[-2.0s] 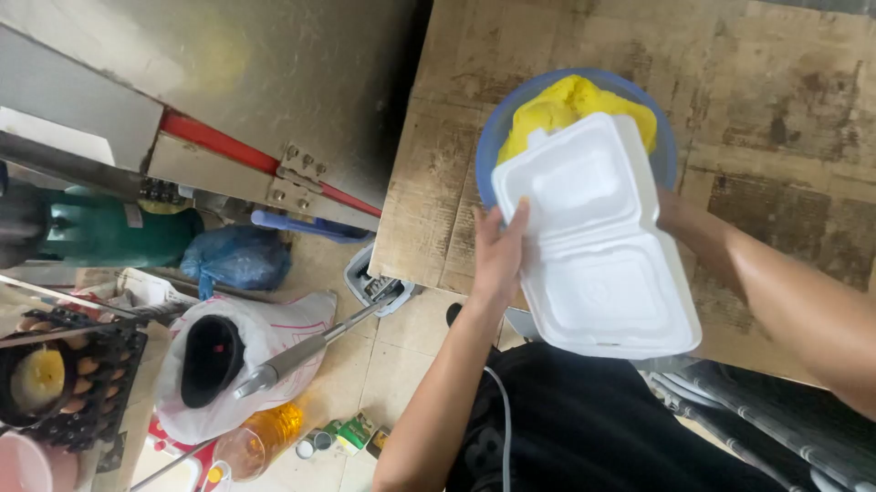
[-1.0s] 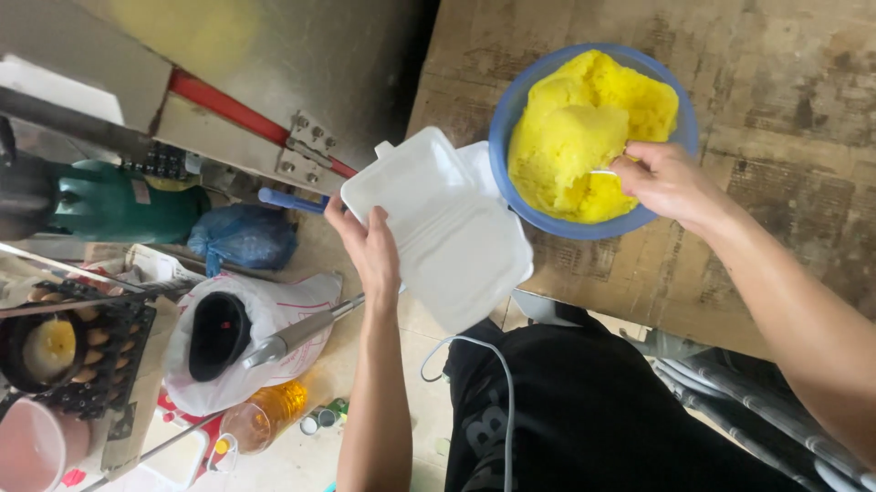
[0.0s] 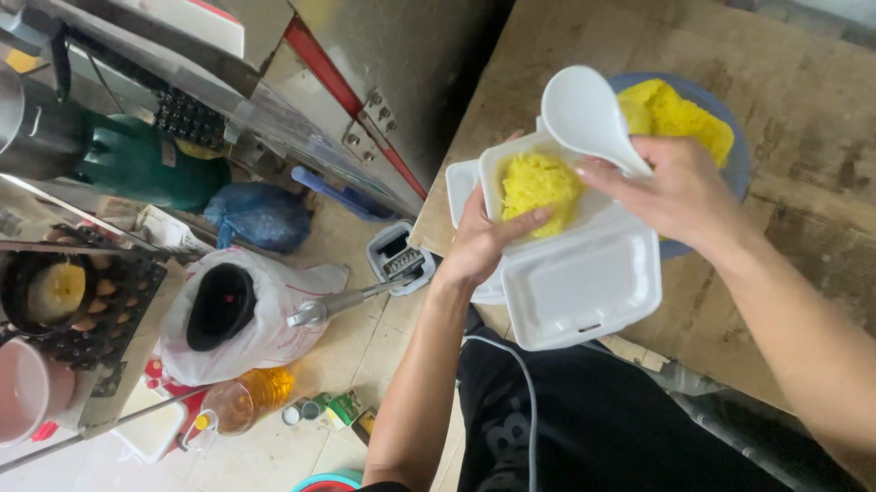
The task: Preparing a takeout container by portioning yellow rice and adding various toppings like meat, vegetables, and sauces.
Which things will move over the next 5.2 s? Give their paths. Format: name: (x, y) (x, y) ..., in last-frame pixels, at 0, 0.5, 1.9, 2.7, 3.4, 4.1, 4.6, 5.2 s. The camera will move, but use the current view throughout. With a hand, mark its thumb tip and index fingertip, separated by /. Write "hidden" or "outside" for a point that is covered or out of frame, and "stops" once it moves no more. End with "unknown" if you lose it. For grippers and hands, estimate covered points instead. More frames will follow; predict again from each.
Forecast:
white foam takeout box: (572, 235) (591, 247) (545, 278) (544, 265) (551, 281) (574, 232) (509, 265) (511, 295)
white plastic rice paddle: (602, 134) (611, 145) (573, 161) (576, 168) (588, 176) (643, 151) (643, 165) (580, 181)
left hand: (546, 214)/(525, 149) (535, 198)/(538, 181) (542, 233)/(548, 210) (548, 227)/(552, 202) (550, 243)/(552, 221) (535, 192)/(531, 175) (471, 226)/(470, 212) (512, 253)/(519, 232)
right hand: (586, 181)/(593, 173) (579, 199)/(582, 178) (584, 157)/(586, 151) (582, 165)/(576, 168) (595, 179)/(594, 177) (660, 167)/(644, 131) (652, 177)/(645, 151) (584, 191)/(596, 201)

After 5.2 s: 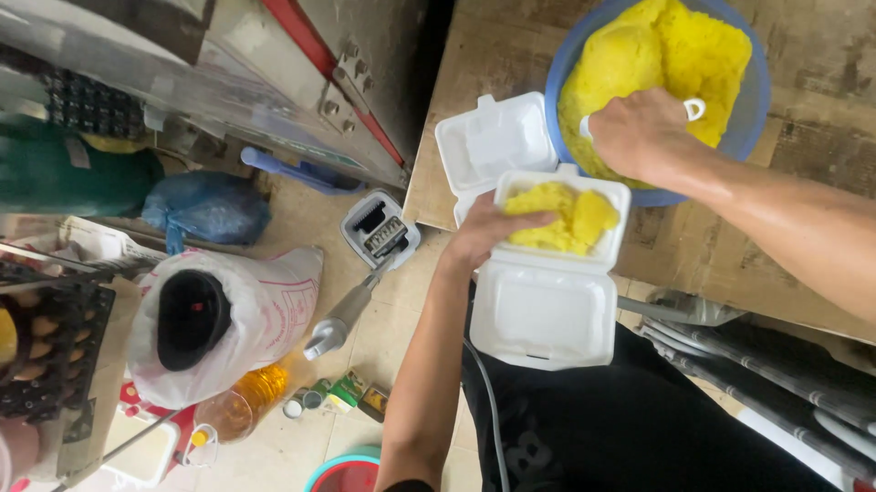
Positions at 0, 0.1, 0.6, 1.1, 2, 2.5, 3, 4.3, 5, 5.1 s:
white foam takeout box: (552, 268) (564, 270) (601, 265) (591, 261) (523, 228) (595, 206) (692, 199) outside (859, 214) (859, 214)
white foam takeout box: (493, 167) (493, 167) (493, 167) (493, 167) (493, 167) (493, 167) (493, 167) (493, 167) (520, 192) (510, 183)
white plastic rice paddle: (609, 124) (604, 119) (609, 133) (610, 131) (631, 105) (687, 115) outside outside (822, 119) (759, 91)
left hand: (551, 222)/(547, 194) (569, 224)/(565, 187) (601, 210)/(592, 180) (607, 208)/(590, 176) (492, 185)/(476, 166) (567, 159)/(555, 138) (646, 120)/(639, 107) outside (488, 148)/(446, 146) (465, 150)/(440, 151)
right hand: (616, 136)/(629, 146) (616, 134)/(620, 142) (622, 135)/(612, 136) (622, 138)/(620, 133) (646, 108)/(641, 114) (709, 161)/(703, 102) outside outside (856, 139)/(847, 120) (795, 107)/(784, 99)

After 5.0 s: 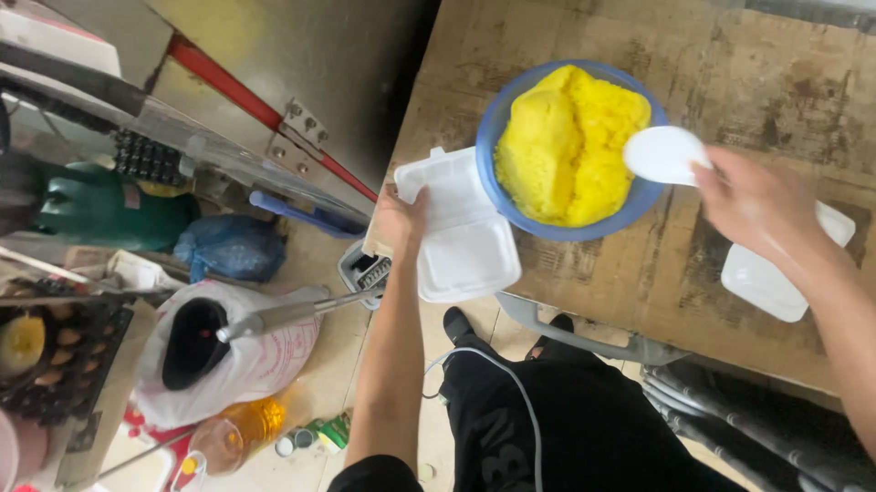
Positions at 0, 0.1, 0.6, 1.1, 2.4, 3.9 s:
white foam takeout box: (457, 225) (449, 218) (504, 255) (535, 229) (537, 246) (533, 213)
white plastic rice paddle: (676, 159) (612, 135) (560, 84) (545, 103) (537, 146) (575, 122)
left hand: (426, 187)/(392, 185) (404, 188)/(387, 189) (466, 181)/(467, 149) (486, 158)/(489, 140) (489, 181)/(502, 174) (449, 141)/(473, 136)
right hand: (700, 174)/(701, 159) (636, 147)/(637, 142) (583, 80)/(591, 85) (542, 95)/(547, 103) (535, 146)/(550, 152) (584, 162)/(576, 142)

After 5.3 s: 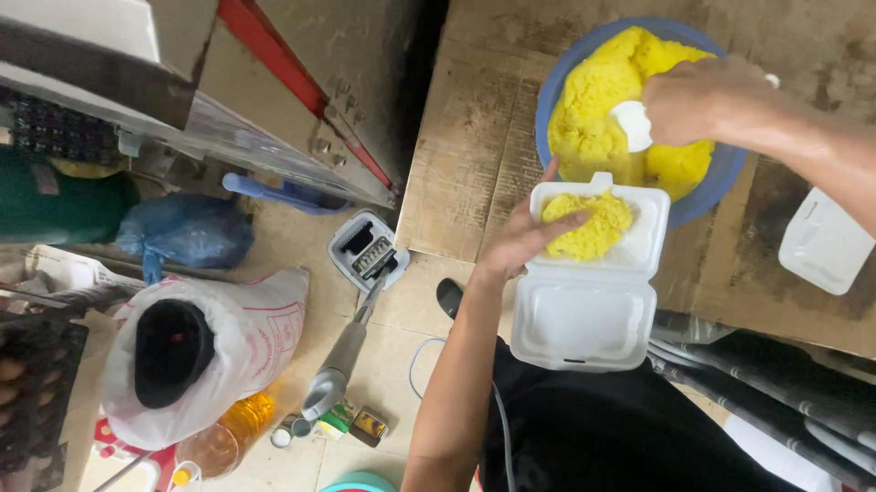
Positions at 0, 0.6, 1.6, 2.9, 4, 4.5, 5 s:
white foam takeout box: (591, 275) (596, 278) (604, 283) (665, 236) (676, 233) (674, 234) (642, 229)
white plastic rice paddle: (641, 122) (661, 135) (606, 146) (758, 108) (718, 185) (689, 193) (679, 163)
left hand: (586, 217)/(555, 159) (586, 220)/(562, 161) (610, 220)/(581, 161) (619, 180)/(609, 150) (629, 180)/(611, 153) (633, 182)/(611, 149) (601, 183)/(581, 155)
right hand: (665, 124)/(659, 123) (631, 157)/(625, 164) (634, 152)/(620, 155) (810, 147)/(779, 92) (795, 215)/(735, 173) (782, 205)/(695, 186) (662, 219)/(672, 197)

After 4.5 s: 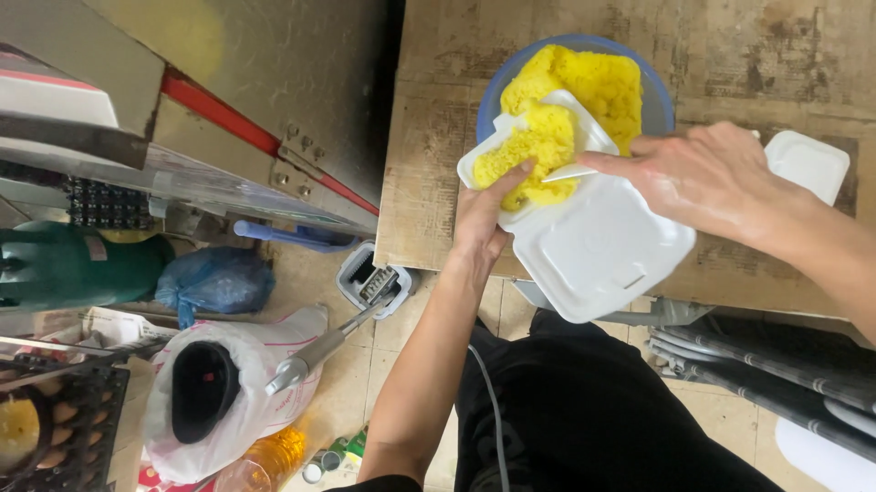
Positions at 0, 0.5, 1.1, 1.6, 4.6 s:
white foam takeout box: (806, 169) (806, 169) (806, 169) (806, 169) outside
white foam takeout box: (575, 208) (555, 209) (530, 240) (526, 241) outside
white plastic rice paddle: (575, 171) (564, 147) (527, 158) (535, 176) hidden
left hand: (527, 168)/(513, 144) (508, 174)/(497, 154) (490, 217)/(482, 191) (486, 212)/(479, 186) unknown
right hand: (646, 169)/(581, 164) (556, 195)/(571, 177) (567, 173)/(526, 141) (579, 200)/(538, 163) unknown

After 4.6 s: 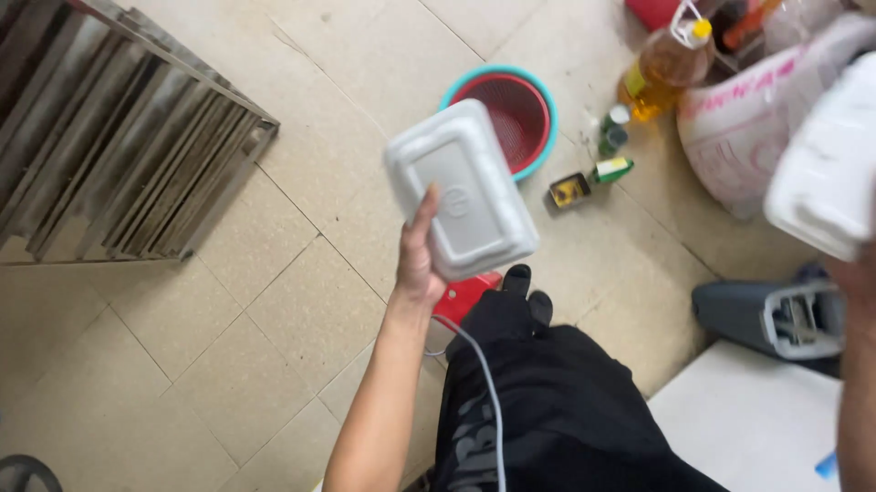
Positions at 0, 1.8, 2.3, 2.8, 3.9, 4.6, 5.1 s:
white foam takeout box: (829, 161) outside hidden hidden outside outside hidden
white foam takeout box: (460, 191) hidden hidden hidden outside outside outside
right hand: (794, 72)/(781, 27) outside outside outside outside outside outside

